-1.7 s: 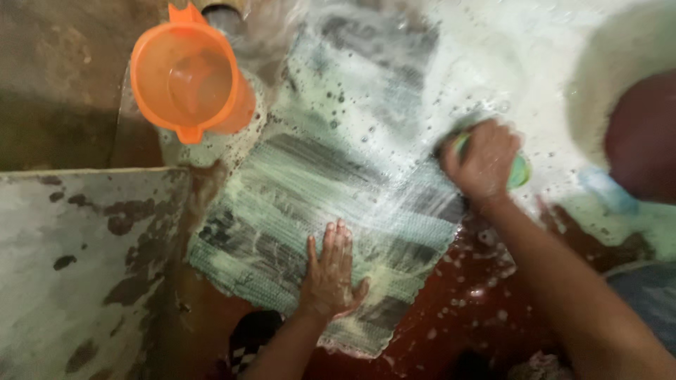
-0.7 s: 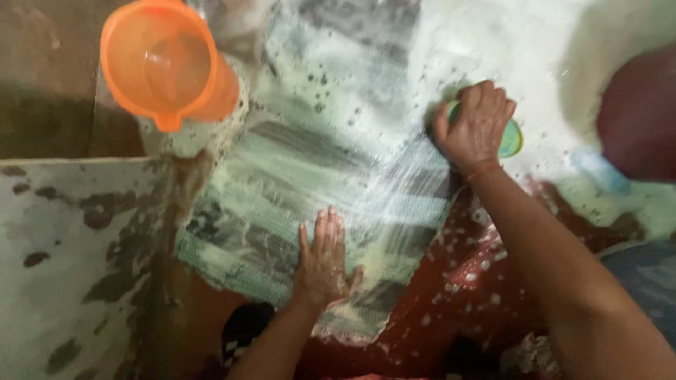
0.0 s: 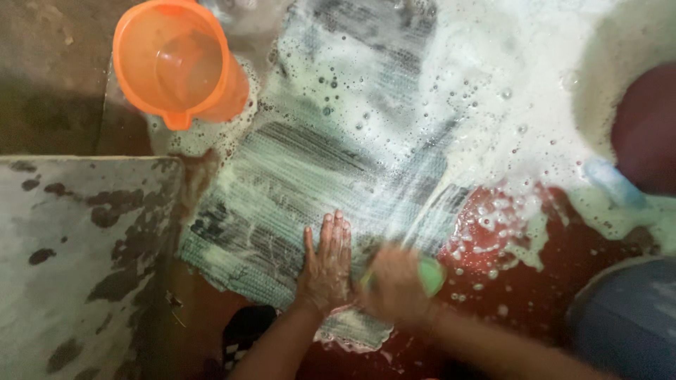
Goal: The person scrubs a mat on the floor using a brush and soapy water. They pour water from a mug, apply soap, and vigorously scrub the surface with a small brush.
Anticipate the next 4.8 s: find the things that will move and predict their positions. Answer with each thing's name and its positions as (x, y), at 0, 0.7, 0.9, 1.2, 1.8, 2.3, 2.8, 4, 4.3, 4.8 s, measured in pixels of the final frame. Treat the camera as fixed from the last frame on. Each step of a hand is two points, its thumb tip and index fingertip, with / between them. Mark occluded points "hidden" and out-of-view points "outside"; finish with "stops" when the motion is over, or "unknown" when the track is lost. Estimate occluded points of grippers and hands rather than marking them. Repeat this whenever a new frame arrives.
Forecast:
green scrub brush: (406, 274) (438, 135) (373, 201) (390, 143) (317, 198) (321, 194) (512, 91) (388, 255) (506, 203) (367, 255)
green and gray striped woven mat: (336, 172) (336, 172) (336, 172) (336, 172) (336, 172) (336, 172) (336, 172) (363, 166) (356, 179) (362, 176)
left hand: (364, 272)/(342, 226) (364, 282)/(342, 235) (363, 280)/(343, 234) (364, 277)/(345, 233) (366, 273)/(345, 227) (367, 270)/(346, 222) (368, 268)/(350, 220) (321, 275)/(308, 233) (328, 270)/(306, 233) (354, 275)/(343, 228)
right hand: (380, 233)/(381, 224) (392, 111)/(403, 99) (343, 163)/(351, 150) (355, 116)/(360, 116) (294, 174)/(302, 179) (292, 169)/(304, 165) (474, 73)/(489, 67) (395, 209)/(400, 213) (463, 178)/(480, 176) (336, 231)/(353, 228)

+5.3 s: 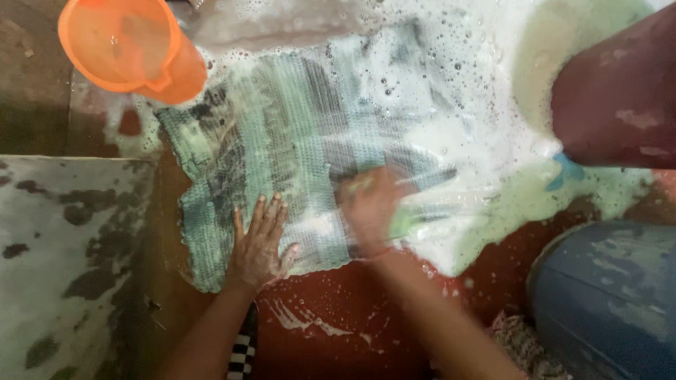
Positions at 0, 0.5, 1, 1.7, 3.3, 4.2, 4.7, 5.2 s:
green scrub brush: (380, 211) (380, 224) (364, 222) (381, 164) (404, 84) (275, 110) (301, 92) (307, 81)
left hand: (298, 248)/(283, 204) (295, 243)/(282, 201) (296, 247)/(281, 202) (291, 248)/(277, 207) (316, 211)/(289, 192) (282, 157)/(250, 131) (268, 155)/(242, 134) (265, 155)/(242, 136)
right hand: (376, 181)/(384, 181) (383, 192)/(396, 191) (366, 193)/(372, 189) (359, 137)/(366, 133) (365, 54)/(379, 47) (270, 57)/(274, 43) (279, 55)/(297, 45) (266, 48)/(287, 26)

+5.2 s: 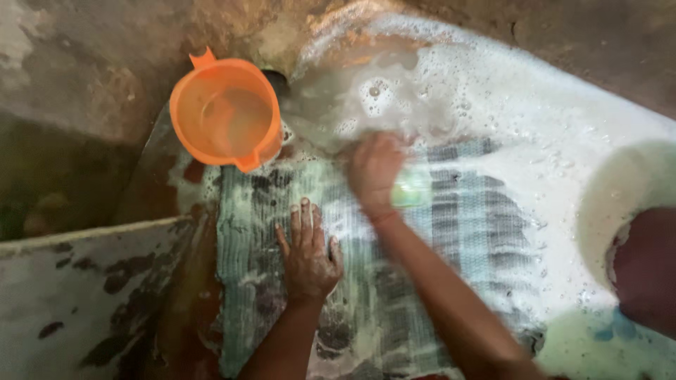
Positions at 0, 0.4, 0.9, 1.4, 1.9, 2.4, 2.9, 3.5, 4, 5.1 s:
green scrub brush: (390, 183) (571, 189) (560, 188) (556, 183) (549, 189) (517, 180) (493, 193) (538, 183) (505, 186) (494, 194)
right hand: (364, 145)/(388, 132) (501, 142)/(535, 131) (514, 134)/(530, 141) (533, 135)/(550, 143) (523, 143)/(540, 152) (485, 147)/(494, 147) (452, 159)/(471, 141) (508, 139)/(533, 144) (475, 147)/(496, 144) (468, 159)/(478, 152)

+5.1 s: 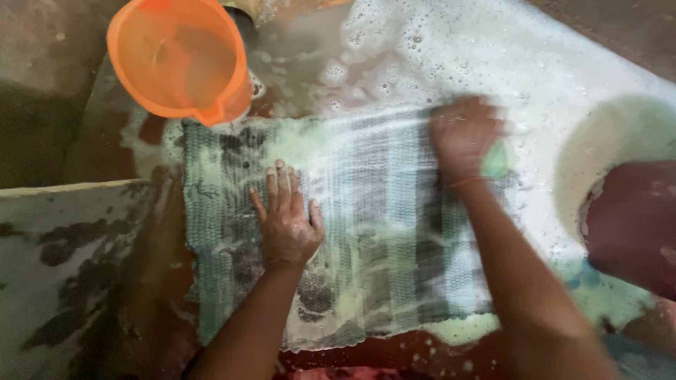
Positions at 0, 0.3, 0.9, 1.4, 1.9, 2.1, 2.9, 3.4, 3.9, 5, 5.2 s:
green scrub brush: (477, 151) (348, 144) (565, 186) (585, 282) outside outside (471, 315) outside (490, 333) (388, 305) (329, 277)
green and gray striped woven mat: (343, 224) (343, 224) (343, 224) (343, 224) (343, 224) (343, 224) (340, 236) (374, 261) (384, 271) (405, 292) (405, 292)
left hand: (312, 202)/(292, 173) (314, 202)/(291, 172) (322, 212)/(300, 178) (289, 196)/(287, 180) (287, 188)/(292, 167) (270, 232)/(276, 211) (323, 269)/(324, 202) (347, 267)/(356, 203) (359, 265)/(380, 207) (300, 270)/(273, 238) (297, 275)/(261, 243)
right hand: (452, 113)/(463, 106) (312, 111)/(323, 103) (584, 129)/(571, 143) (578, 239)/(586, 230) outside outside (456, 278)/(473, 282) (514, 345)/(529, 340) (432, 320)/(449, 271) (338, 308)/(334, 262) (303, 292)/(312, 244)

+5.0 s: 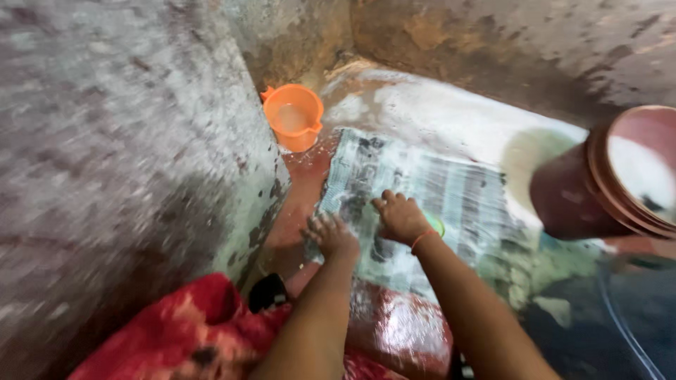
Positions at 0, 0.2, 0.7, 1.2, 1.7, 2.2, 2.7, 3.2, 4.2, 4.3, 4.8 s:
green scrub brush: (415, 222) (373, 217) (362, 217) (359, 214) (352, 188) (369, 126) (352, 170) (352, 203) (362, 141) (348, 196) (357, 169)
left hand: (352, 230)/(331, 213) (351, 234)/(324, 215) (357, 232)/(322, 219) (357, 230)/(320, 219) (358, 232)/(320, 222) (358, 230)/(321, 221) (346, 220)/(310, 214) (344, 216)/(308, 205) (347, 223)/(310, 212) stops
right hand: (384, 232)/(375, 203) (359, 230)/(359, 198) (356, 225)/(348, 209) (349, 225)/(337, 201) (340, 196)/(346, 193) (355, 131)/(354, 115) (342, 174)/(351, 165) (350, 217)/(341, 206) (354, 147)/(352, 133) (352, 208)/(344, 191) (349, 175)/(351, 167)

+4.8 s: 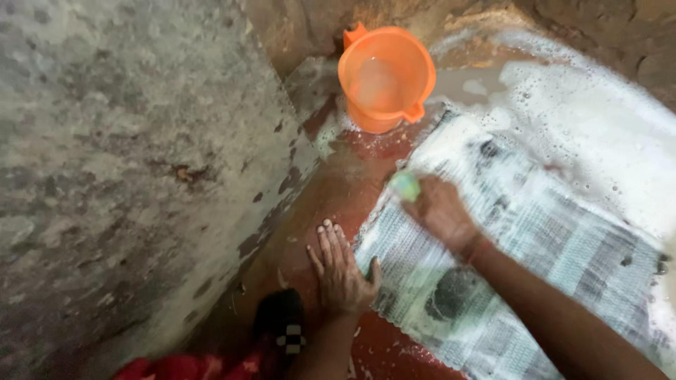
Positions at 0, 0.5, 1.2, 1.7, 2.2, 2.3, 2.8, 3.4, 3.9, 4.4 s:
green scrub brush: (418, 195) (469, 137) (393, 220) (415, 200) (429, 175) (469, 119) (468, 131) (355, 286) (399, 222) (379, 259)
left hand: (374, 260)/(334, 227) (373, 257)/(332, 226) (377, 255)/(336, 221) (379, 257)/(337, 223) (376, 258)/(334, 225) (374, 259)/(332, 226) (375, 260)/(334, 227) (337, 166)/(336, 155) (417, 171)/(401, 161) (423, 173)/(402, 159)
right hand: (404, 201)/(411, 187) (444, 142)/(458, 119) (385, 231)/(384, 208) (397, 211)/(407, 200) (408, 184)/(429, 159) (441, 129)/(449, 118) (443, 137)/(461, 112) (341, 283)/(353, 245) (372, 233)/(388, 214) (362, 258)/(378, 230)

